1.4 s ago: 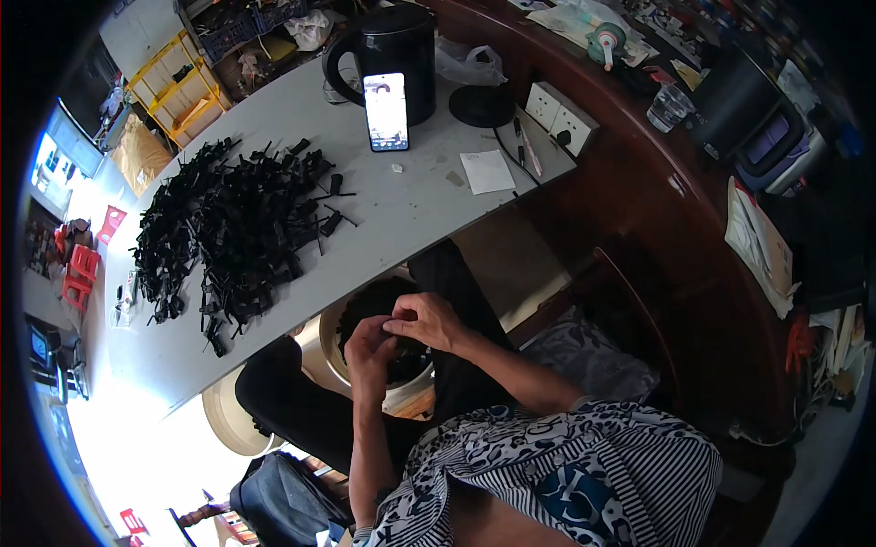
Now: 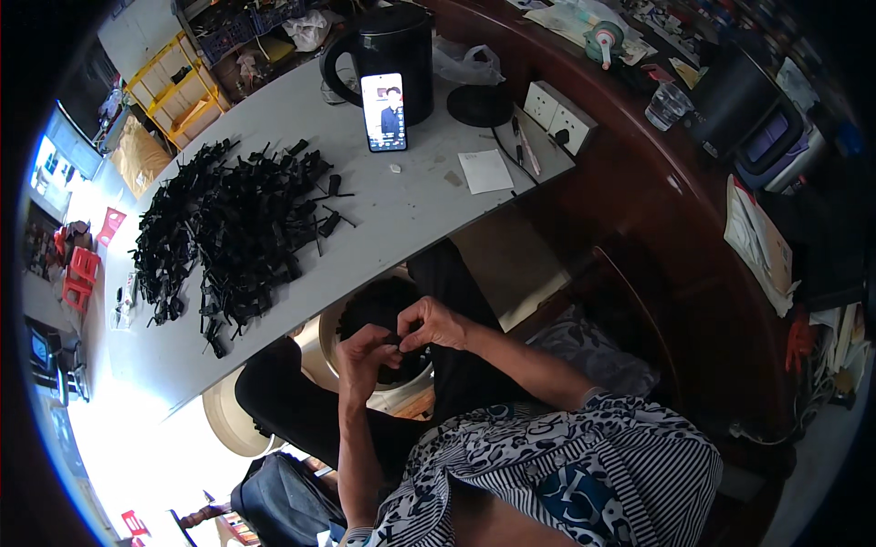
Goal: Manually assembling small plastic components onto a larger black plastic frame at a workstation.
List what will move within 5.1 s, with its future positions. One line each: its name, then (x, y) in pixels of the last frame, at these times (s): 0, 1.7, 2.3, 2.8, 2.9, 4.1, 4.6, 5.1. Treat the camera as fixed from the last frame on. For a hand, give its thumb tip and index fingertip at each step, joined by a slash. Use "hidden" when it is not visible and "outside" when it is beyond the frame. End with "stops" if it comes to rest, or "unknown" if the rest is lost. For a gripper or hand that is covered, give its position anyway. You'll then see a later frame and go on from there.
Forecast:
left hand: (392, 347)/(393, 340) (392, 347)/(383, 332) (379, 356)/(378, 351) (374, 332)/(374, 344) (370, 330)/(371, 342) (390, 338)/(388, 328) (384, 336)/(379, 324) (373, 337)/(369, 327)
right hand: (400, 351)/(411, 344) (394, 330)/(394, 333) (386, 354)/(382, 341) (384, 349)/(390, 337) (384, 346)/(387, 335) (396, 328)/(402, 327) (385, 318)/(391, 327) (378, 315)/(385, 326)

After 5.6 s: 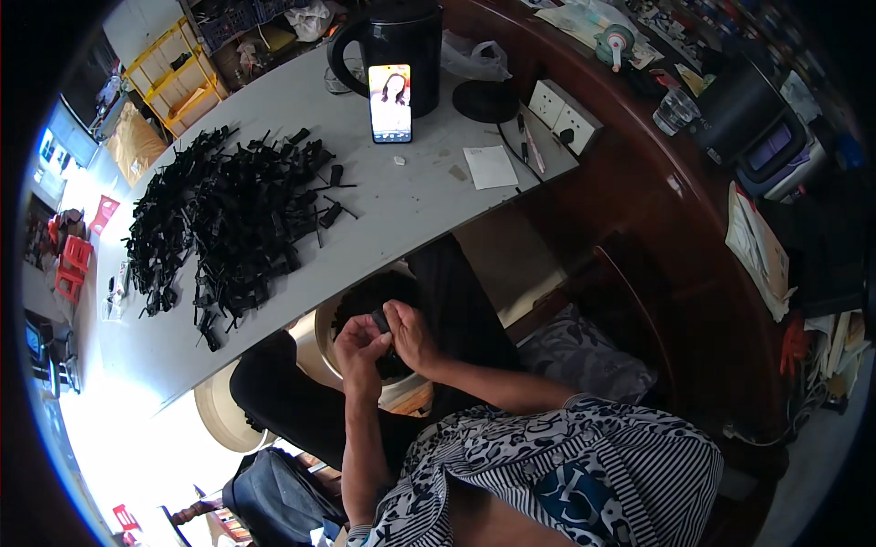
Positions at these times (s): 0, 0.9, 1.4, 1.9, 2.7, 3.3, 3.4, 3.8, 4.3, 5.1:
black plastic part with stem: (330, 215) (330, 215) (330, 215) (334, 223) (358, 271) (380, 298) (377, 301) (376, 310) (377, 314) (378, 320)
black plastic part with stem: (337, 176) (337, 176) (337, 176) (343, 176) (385, 257) (400, 285) (399, 284) hidden hidden hidden
left hand: (388, 334)/(378, 323) (379, 330)/(380, 342) (378, 328)/(382, 333) (380, 328)/(380, 321) (347, 275)/(353, 275) (381, 308)/(382, 298) (381, 309)/(380, 298) (373, 315)/(372, 310) (367, 319)/(362, 313) (371, 324)/(377, 326)
right hand: (386, 304)/(388, 318) (384, 347)/(392, 333) (393, 336)/(397, 320) (339, 234)/(329, 203) (376, 273)/(378, 252) (382, 304)/(388, 294) (380, 303)/(388, 292) (376, 297)/(379, 298) (371, 302)/(371, 304) (376, 328)/(378, 314)

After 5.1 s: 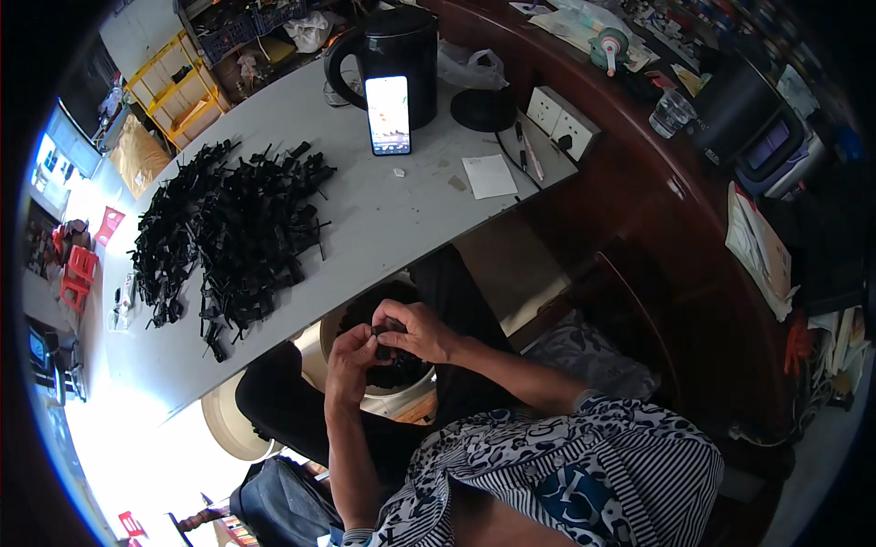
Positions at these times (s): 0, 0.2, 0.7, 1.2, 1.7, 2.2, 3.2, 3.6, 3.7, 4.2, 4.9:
left hand: (376, 334)/(381, 335) (374, 330)/(387, 335) (370, 326)/(381, 335) (376, 327)/(370, 338) (374, 335)/(372, 329) (402, 347)/(394, 331) (393, 347)/(392, 342) (387, 343)/(386, 340) (386, 339)/(383, 336) (384, 339)/(384, 339) (394, 343)/(382, 334)
right hand: (380, 337)/(382, 324) (382, 338)/(386, 323) (385, 347)/(392, 336) (383, 343)/(389, 332) (379, 323)/(389, 315) (394, 300)/(373, 317) (387, 337)/(396, 340) (380, 320)/(391, 334) (383, 317)/(392, 330) (379, 318)/(388, 328) (388, 309)/(392, 325)

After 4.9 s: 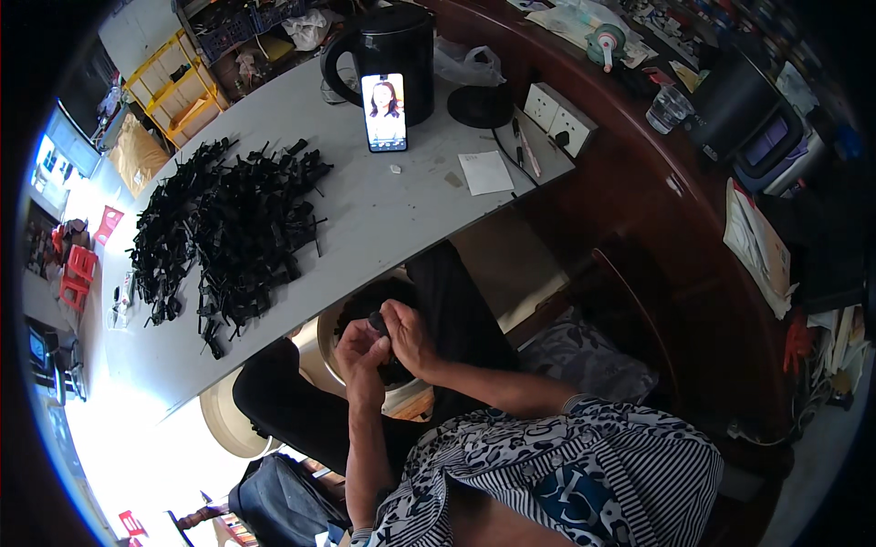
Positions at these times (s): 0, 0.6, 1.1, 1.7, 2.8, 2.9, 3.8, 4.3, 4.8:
black plastic part with stem: hidden hidden hidden (339, 239) (357, 293) (358, 297) (373, 326) (379, 329) (391, 335)
black plastic part with stem: hidden hidden hidden hidden (376, 275) (376, 280) (418, 307) stops
left hand: (389, 340)/(377, 332) (363, 331)/(366, 345) (359, 325)/(365, 329) (374, 330)/(375, 326) (369, 304)/(361, 281) (370, 309)/(363, 286) (368, 329)/(367, 319) (379, 334)/(379, 325) (382, 336)/(381, 332)
right hand: (383, 307)/(387, 322) (378, 348)/(380, 333) (367, 328)/(369, 315) (345, 242)/(339, 221) (365, 302)/(369, 289) (367, 306)/(371, 293) (391, 324)/(393, 326) (383, 339)/(398, 333) (389, 346)/(394, 332)

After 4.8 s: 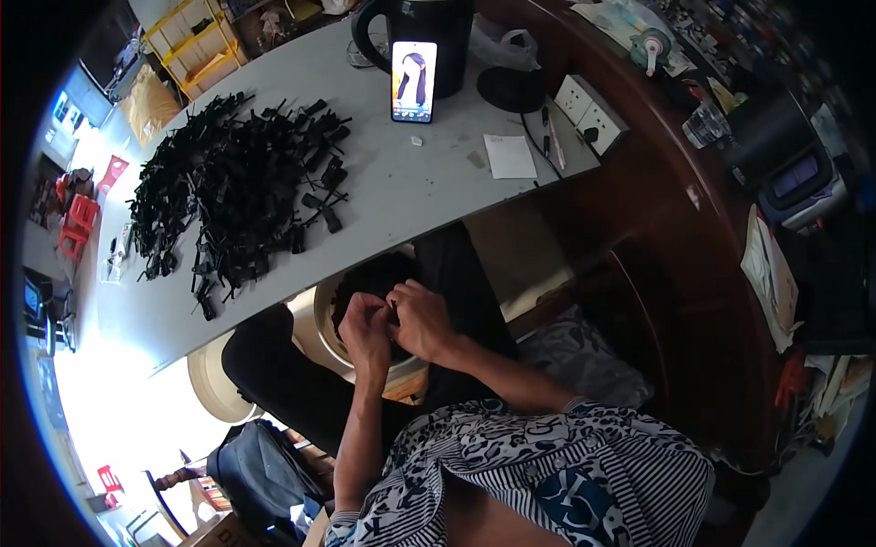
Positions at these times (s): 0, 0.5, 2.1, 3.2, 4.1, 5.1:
black plastic part with stem: (417, 290) (420, 291) hidden (378, 307) (377, 308) (388, 301)
left hand: (382, 312)/(381, 307) (387, 331)/(383, 298) (367, 308)/(370, 311) (364, 310)/(369, 297) (376, 317)/(372, 307) (391, 325)/(380, 307)
right hand: (387, 323)/(394, 310) (393, 310)/(399, 310) (376, 313)/(385, 308) (409, 276)/(402, 285) (383, 308)/(389, 307) (391, 284)/(390, 300)

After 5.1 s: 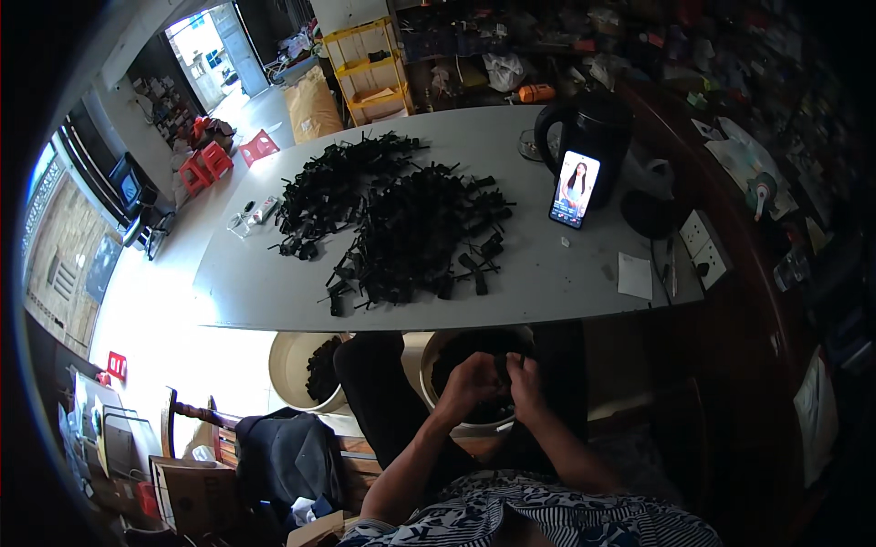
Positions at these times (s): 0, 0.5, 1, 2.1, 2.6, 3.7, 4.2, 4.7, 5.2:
black plastic part with stem: (501, 366) (488, 373) (491, 382) hidden hidden hidden hidden hidden hidden
small black plastic part: hidden hidden hidden (502, 377) (501, 369) (495, 371) (493, 367) (480, 383) hidden
left hand: (497, 386)/(494, 368) (485, 375)/(487, 380) (486, 371)/(486, 380) (493, 374)/(494, 368) (495, 373)/(496, 363) (488, 375)/(491, 365) (495, 378)/(492, 366) (480, 377)/(483, 384) (479, 372)/(482, 375)
right hand: (509, 354)/(502, 366) (491, 383)/(491, 370) (489, 389)/(497, 380) (529, 356)/(510, 354) (514, 364)/(513, 366) (500, 355)/(499, 372) (503, 357)/(497, 372) (484, 391)/(489, 382) (486, 358)/(491, 348)

